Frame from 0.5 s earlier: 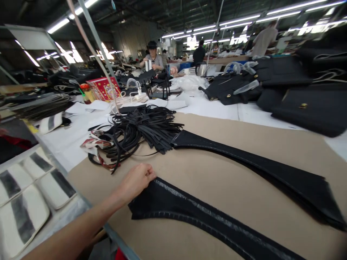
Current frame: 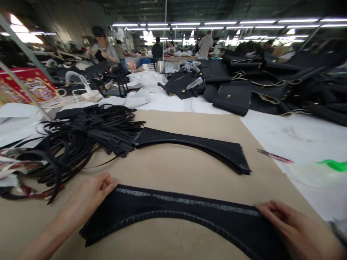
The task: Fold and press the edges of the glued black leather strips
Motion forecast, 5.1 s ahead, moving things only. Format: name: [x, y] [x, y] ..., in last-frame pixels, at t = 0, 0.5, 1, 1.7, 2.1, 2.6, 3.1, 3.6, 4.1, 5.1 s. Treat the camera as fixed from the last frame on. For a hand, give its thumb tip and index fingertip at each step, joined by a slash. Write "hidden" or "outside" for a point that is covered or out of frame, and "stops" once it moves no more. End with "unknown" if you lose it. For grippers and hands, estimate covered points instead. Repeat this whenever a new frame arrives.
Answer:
thin black strip: [182, 196] [187, 196] [189, 198] [173, 197] [160, 198] hidden hidden hidden hidden hidden
left hand: [115, 182]/[107, 189] [125, 182]/[131, 178] [161, 209]/[179, 203] [133, 203]/[150, 198] [94, 195]/[110, 194] [100, 191]/[108, 188] [98, 194]/[106, 193] [100, 194]/[109, 196] [100, 199]/[105, 203] [102, 212]/[121, 195]
right hand: [261, 205]/[265, 217] [263, 206]/[273, 215] [269, 206]/[262, 196] [217, 215]/[196, 204] unknown

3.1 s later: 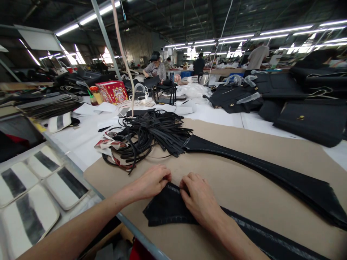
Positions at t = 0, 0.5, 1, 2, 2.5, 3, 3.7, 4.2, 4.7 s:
black arched leather panel: [228, 222] [227, 221] [225, 220] [217, 219] [206, 212] [204, 212] [203, 212] [204, 210] [208, 211]
left hand: [165, 181]/[171, 183] [167, 182]/[172, 187] [168, 186]/[170, 191] [168, 197]/[182, 190] [173, 199]/[187, 196] [181, 204]/[196, 200] [188, 205]/[206, 204] [198, 211]/[215, 210] [212, 215]/[233, 209]
right hand: [186, 188]/[182, 190] [187, 189]/[179, 191] [187, 198]/[181, 197] [195, 199]/[185, 191] [209, 208]/[202, 207] [212, 212]/[203, 208] [237, 221]/[227, 219] [238, 226]/[228, 220] [253, 225]/[238, 214]

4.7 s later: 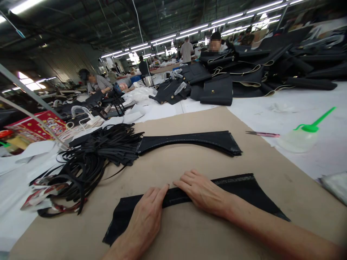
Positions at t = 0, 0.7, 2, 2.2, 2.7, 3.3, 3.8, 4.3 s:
black arched leather panel: [176, 195] [183, 195] [183, 195] [183, 196] [184, 196] [185, 197] [189, 197] [188, 196]
left hand: [158, 201]/[170, 186] [164, 200]/[177, 190] [189, 194]/[198, 187] [199, 194]/[209, 187] [203, 191]/[213, 183] [209, 191]/[220, 185] [218, 191]/[226, 177] [223, 190]/[232, 181]
right hand: [185, 189]/[176, 187] [200, 191]/[191, 192] [221, 191]/[210, 187] [220, 192]/[212, 188] [234, 183]/[225, 183] [242, 189]/[227, 184] [249, 183]/[234, 176] [259, 185]/[245, 184]

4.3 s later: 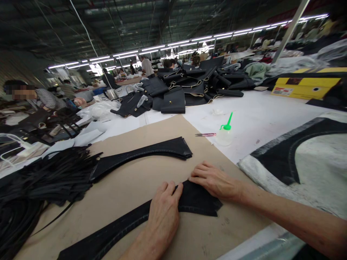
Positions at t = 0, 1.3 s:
left hand: [172, 196]/[182, 184] [162, 217]/[167, 200]

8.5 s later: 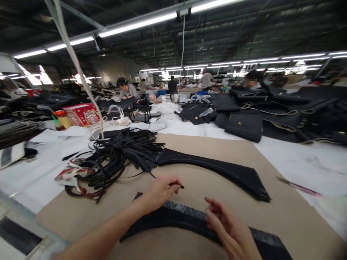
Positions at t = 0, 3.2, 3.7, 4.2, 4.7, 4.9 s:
thin black strip: [176, 186] [177, 204] [189, 208] [196, 211] stops
left hand: [180, 186]/[182, 191] [140, 190]/[137, 196] [138, 190]/[136, 196] [140, 190]/[135, 189] [176, 209]/[186, 207] [175, 213]/[187, 211]

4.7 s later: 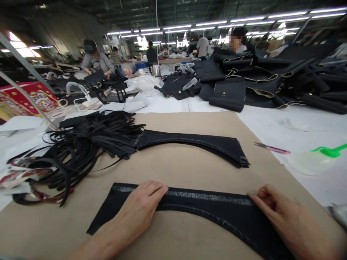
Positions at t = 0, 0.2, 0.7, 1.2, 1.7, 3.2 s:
thin black strip: [181, 189] [181, 189] [174, 189] [176, 191] [159, 189] hidden
left hand: [156, 195]/[167, 189] [156, 198]/[168, 193] [155, 199]/[171, 191] [161, 203]/[171, 192] [119, 196]/[134, 190] [112, 185]/[120, 188]
right hand: [252, 194]/[260, 201] [256, 193]/[262, 201] [177, 210]/[172, 195] [204, 205]/[185, 193] [187, 203]/[169, 195] [137, 185]/[132, 189]

